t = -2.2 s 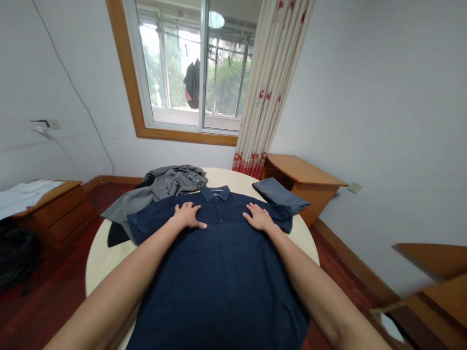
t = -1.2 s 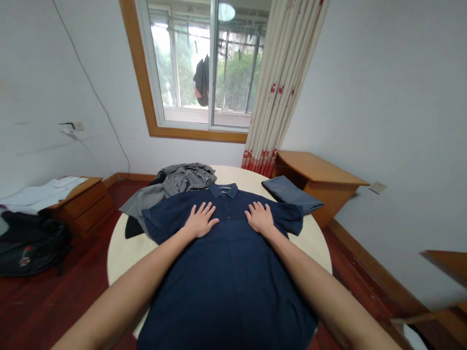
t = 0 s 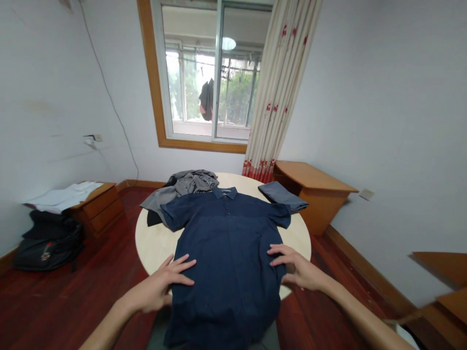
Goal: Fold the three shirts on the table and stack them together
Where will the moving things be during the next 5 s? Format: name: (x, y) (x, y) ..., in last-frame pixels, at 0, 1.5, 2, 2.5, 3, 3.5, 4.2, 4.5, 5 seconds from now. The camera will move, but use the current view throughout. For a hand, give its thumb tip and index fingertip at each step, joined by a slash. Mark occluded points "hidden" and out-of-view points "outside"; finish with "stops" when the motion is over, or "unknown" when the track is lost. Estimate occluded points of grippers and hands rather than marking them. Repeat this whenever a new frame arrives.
left hand: (176, 300)/(195, 286) (162, 229)/(167, 235) (223, 232)/(222, 223) (215, 214)/(210, 206) (213, 212)/(210, 205) (183, 201)/(172, 203) (193, 183)/(187, 185) (210, 190)/(205, 193) (200, 195)/(196, 195)
right hand: (277, 282)/(271, 269) (313, 211)/(300, 224) (237, 224)/(238, 215) (245, 208)/(251, 203) (249, 201)/(252, 198) (253, 206)/(253, 207) (233, 209)/(233, 209) stops

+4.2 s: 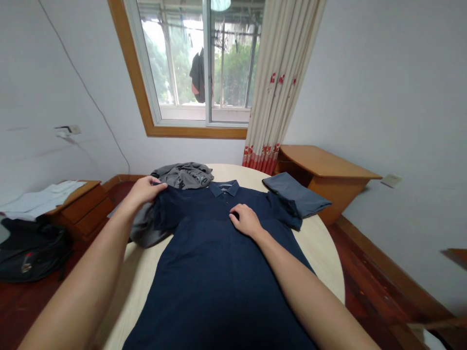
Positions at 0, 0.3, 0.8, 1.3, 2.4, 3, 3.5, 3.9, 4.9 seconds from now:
left hand: (171, 186)/(164, 188) (197, 192)/(192, 196) (188, 197)/(183, 197) (186, 189)/(182, 189) (205, 199)/(202, 191) unknown
right hand: (230, 216)/(229, 215) (230, 216)/(229, 216) (231, 217)/(229, 216) (230, 217)/(229, 216) (230, 218)/(229, 216) (286, 203)/(284, 204) (267, 197)/(267, 188) (255, 209)/(258, 202) (251, 199)/(257, 193)

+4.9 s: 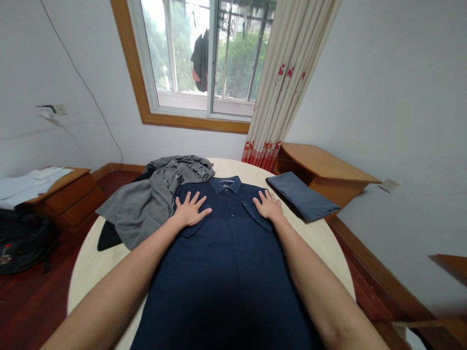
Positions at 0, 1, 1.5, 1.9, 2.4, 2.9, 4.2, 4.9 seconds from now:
right hand: (254, 198)/(260, 191) (254, 193)/(261, 188) (256, 196)/(259, 193) (254, 204)/(260, 196) (238, 215)/(238, 207) (239, 240)/(240, 229) stops

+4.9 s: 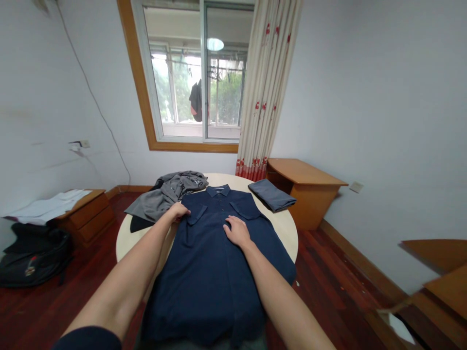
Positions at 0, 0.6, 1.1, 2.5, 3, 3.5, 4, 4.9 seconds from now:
navy blue button-up shirt: (217, 247) (220, 247) (221, 246) (225, 224) (226, 225) (221, 213) stops
left hand: (190, 213)/(187, 213) (205, 213)/(208, 200) (212, 207)/(212, 206) (206, 184)/(207, 185) (212, 195)/(212, 190) (216, 198)/(213, 192) (215, 194)/(210, 186) (211, 192)/(206, 186)
right hand: (225, 225)/(225, 220) (225, 225)/(225, 220) (225, 226)/(224, 221) (211, 215)/(206, 209) (208, 214)/(208, 212) (213, 208)/(219, 201) (212, 203)/(218, 198) (210, 201)/(216, 195)

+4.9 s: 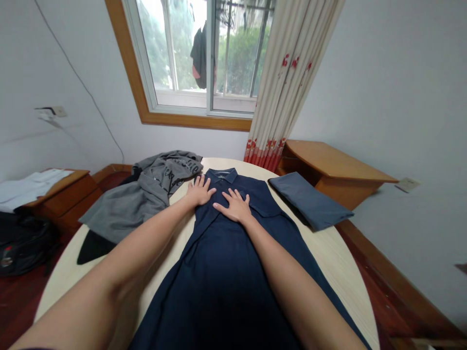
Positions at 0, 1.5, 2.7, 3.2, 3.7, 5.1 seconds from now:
navy blue button-up shirt: (231, 245) (252, 320) (256, 318) (259, 346) (240, 295) (240, 295)
left hand: (215, 188)/(208, 179) outside (216, 316)/(214, 276) (219, 230)/(207, 214) (224, 216)/(216, 202) outside/(211, 330)
right hand: (213, 204)/(222, 193) (220, 320)/(219, 286) outside outside (245, 247)/(242, 232) (248, 240)/(247, 227)

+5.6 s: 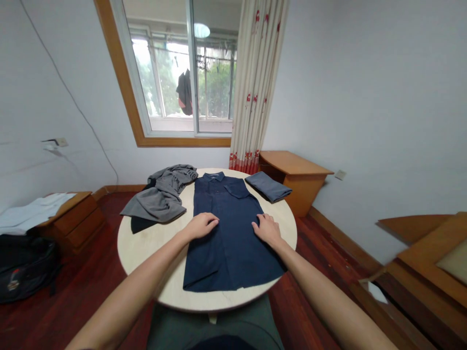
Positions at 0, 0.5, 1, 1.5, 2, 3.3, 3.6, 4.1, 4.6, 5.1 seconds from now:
left hand: (219, 223)/(219, 224) (223, 229)/(225, 224) (222, 229)/(224, 225) (230, 239)/(239, 230) (238, 252)/(242, 249) (234, 273)/(229, 272) (243, 252)/(245, 252) (244, 261)/(251, 251) (215, 216)/(218, 215) (212, 220)/(213, 218)
right hand: (253, 223)/(257, 217) (265, 237)/(266, 237) (256, 236)/(256, 230) (236, 240)/(236, 240) (234, 187)/(237, 185) (217, 189)/(220, 184) (219, 186)/(221, 181) (224, 184)/(226, 181) (229, 228)/(224, 214) (242, 281)/(224, 260)

